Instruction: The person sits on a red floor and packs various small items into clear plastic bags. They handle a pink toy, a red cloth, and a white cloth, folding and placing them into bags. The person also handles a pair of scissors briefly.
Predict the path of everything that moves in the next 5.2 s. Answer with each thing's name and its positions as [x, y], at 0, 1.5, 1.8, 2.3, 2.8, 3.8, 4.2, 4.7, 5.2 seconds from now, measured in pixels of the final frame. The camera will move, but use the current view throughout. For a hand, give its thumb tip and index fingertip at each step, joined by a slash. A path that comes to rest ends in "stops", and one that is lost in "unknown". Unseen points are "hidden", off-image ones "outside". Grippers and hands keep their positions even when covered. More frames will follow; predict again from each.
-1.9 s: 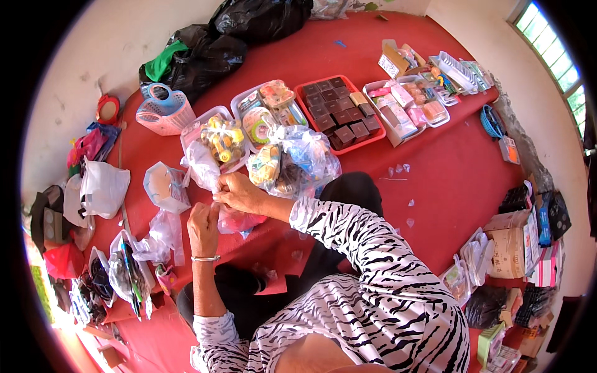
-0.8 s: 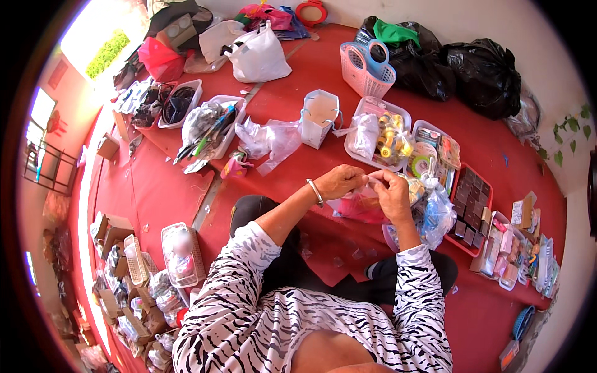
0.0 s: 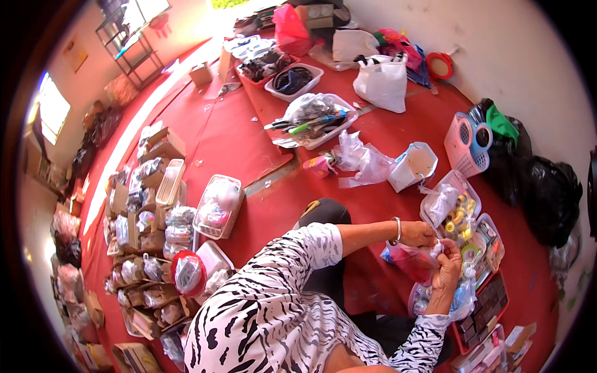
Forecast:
clear bag of pink and red items: [415, 261] [428, 236] [420, 241] [406, 260] [409, 253] [402, 247] [407, 256] [413, 264] [417, 257]
left hand: [435, 244]/[426, 245] [416, 209]/[414, 216] [411, 208]/[417, 210] [435, 249]/[428, 252] [432, 239]/[423, 246] [428, 225]/[439, 219] [436, 232]/[446, 203] [422, 246]/[424, 242] [430, 239]/[428, 242]
right hand: [436, 256]/[443, 241] [459, 252]/[457, 251] [458, 254]/[458, 252] [443, 244]/[442, 249] [433, 242]/[429, 242] [415, 251]/[415, 248] [422, 247]/[421, 254] [436, 243]/[434, 249] [437, 242]/[437, 244]

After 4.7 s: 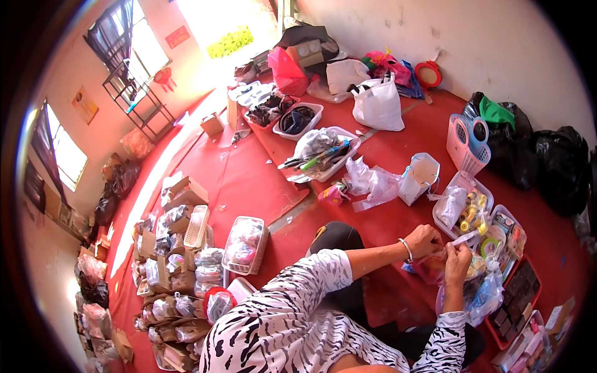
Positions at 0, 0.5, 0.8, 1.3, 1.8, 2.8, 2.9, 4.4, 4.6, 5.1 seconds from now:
clear bag of pink and red items: [432, 267] [427, 259] [427, 253] [429, 256] [429, 257] [421, 251] [421, 250] [429, 247] [415, 254] [419, 257]
left hand: [438, 248]/[440, 244] [444, 239]/[442, 243] [441, 243]/[438, 242] [441, 242]/[438, 240] [441, 239]/[438, 239] [435, 226]/[440, 236] [435, 227]/[440, 238] [436, 231]/[446, 228] [434, 235]/[439, 233] [438, 236]/[442, 234]
right hand: [450, 243]/[451, 249] [450, 241]/[451, 243] [450, 245]/[450, 237] [451, 245]/[451, 241] [448, 246]/[448, 241] [456, 240]/[455, 239] [456, 240]/[457, 238] [446, 245]/[445, 241] [436, 250]/[434, 245] [434, 252]/[435, 244]

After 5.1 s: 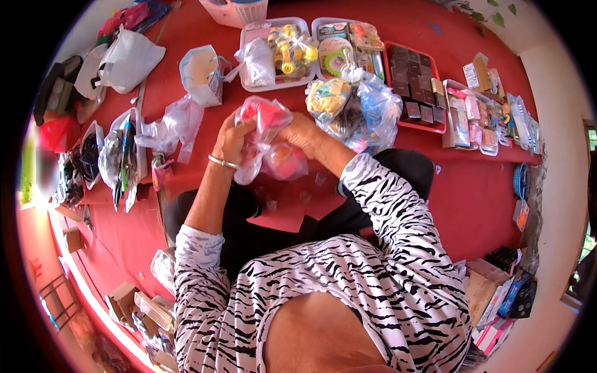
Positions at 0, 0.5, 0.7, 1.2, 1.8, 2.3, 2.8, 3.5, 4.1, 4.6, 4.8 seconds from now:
clear bag of pink and red items: [269, 140] [398, 52] [398, 48] [404, 43] [367, 36] [328, 60] stops
white cloth bundle: [352, 73] [352, 73] [352, 73] [352, 73] [352, 73] [363, 69] [371, 59] [314, 48] [238, 116] [237, 112] [238, 105]
left hand: [254, 115]/[259, 107] [227, 105]/[234, 99] [223, 104]/[229, 98] [229, 102]/[235, 98] [231, 103]/[237, 98] [236, 102]/[242, 97] [242, 102]/[248, 98] [257, 98]/[265, 97] [246, 98]/[253, 91] [216, 93]/[233, 84] [211, 92]/[244, 81]
right hand: [265, 134]/[261, 123] [406, 45]/[404, 41] [411, 46]/[408, 42] [414, 44]/[412, 39] [377, 35]/[373, 33] [367, 66]/[364, 58] [381, 67]/[380, 62] [346, 47]/[328, 42] [272, 107]/[261, 120] [274, 110]/[268, 107] [276, 105]/[270, 98]

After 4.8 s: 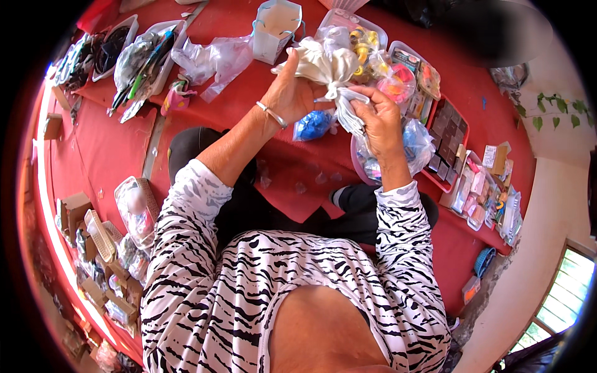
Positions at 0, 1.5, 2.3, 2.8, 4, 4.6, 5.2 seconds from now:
white cloth bundle: [331, 82] [320, 72] [329, 73] [375, 85] [344, 99] [335, 92] [339, 102]
left hand: [300, 51]/[332, 61] [327, 79]/[342, 76] [327, 80]/[338, 67] [296, 60]/[333, 72] [324, 83]/[342, 83] [325, 91]/[339, 84] [338, 101]/[347, 101]
right hand: [353, 101]/[350, 91] [345, 126]/[353, 124] [353, 108]/[359, 83] [384, 118]/[386, 115] [366, 105]/[366, 90] [355, 104]/[355, 82] [345, 104]/[352, 97]

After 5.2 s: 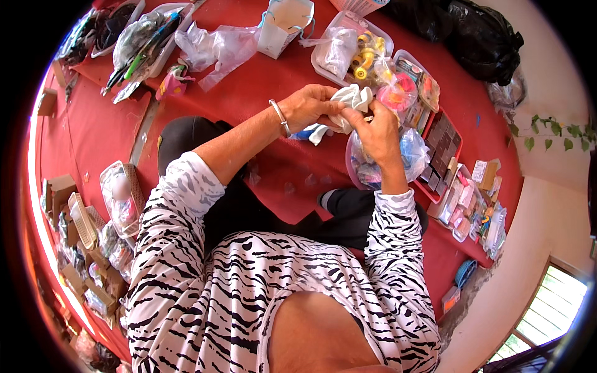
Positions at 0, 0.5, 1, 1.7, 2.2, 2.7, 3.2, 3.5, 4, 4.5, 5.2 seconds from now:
white cloth bundle: [349, 104] [364, 102] [374, 99] [350, 93] [365, 89] [345, 99] [344, 110] [350, 115] [337, 116] [363, 118] [336, 103]
left hand: [346, 103]/[353, 105] [333, 91]/[350, 90] [329, 78]/[348, 87] [320, 71]/[342, 75] [305, 64]/[308, 60] [342, 100]/[352, 106] [341, 100]/[343, 133] [346, 99]/[360, 107] [344, 94]/[352, 110] [344, 106]/[357, 128] [333, 98]/[342, 102]
right hand: [352, 107]/[358, 101] [399, 96]/[385, 92] [415, 100]/[410, 85] [385, 106]/[382, 90] [412, 97]/[402, 92] [415, 95]/[395, 88] [384, 92]/[382, 84] [383, 95]/[382, 94] [383, 92]/[368, 99] [419, 90]/[409, 90] [361, 113]/[364, 98]

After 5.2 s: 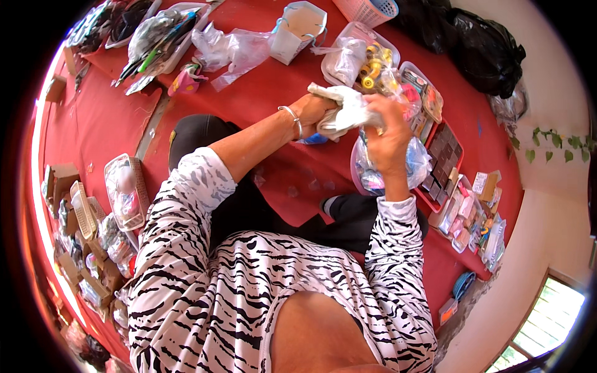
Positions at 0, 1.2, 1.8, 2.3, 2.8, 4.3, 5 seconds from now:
white cloth bundle: [345, 108] [356, 93] [387, 115] [383, 117] [378, 113] [372, 116] [373, 119]
left hand: [342, 103]/[351, 108] [369, 124]/[376, 114] [272, 51]/[277, 43] [200, 56]/[199, 47] [209, 13]/[216, 5] [176, 42]/[174, 37] [236, 34]/[238, 32]
right hand: [369, 118]/[372, 104] [364, 126]/[368, 93] [387, 113]/[389, 99] [385, 116]/[383, 108] [383, 113]/[381, 104] [376, 115]/[373, 106] [375, 117]/[374, 105]

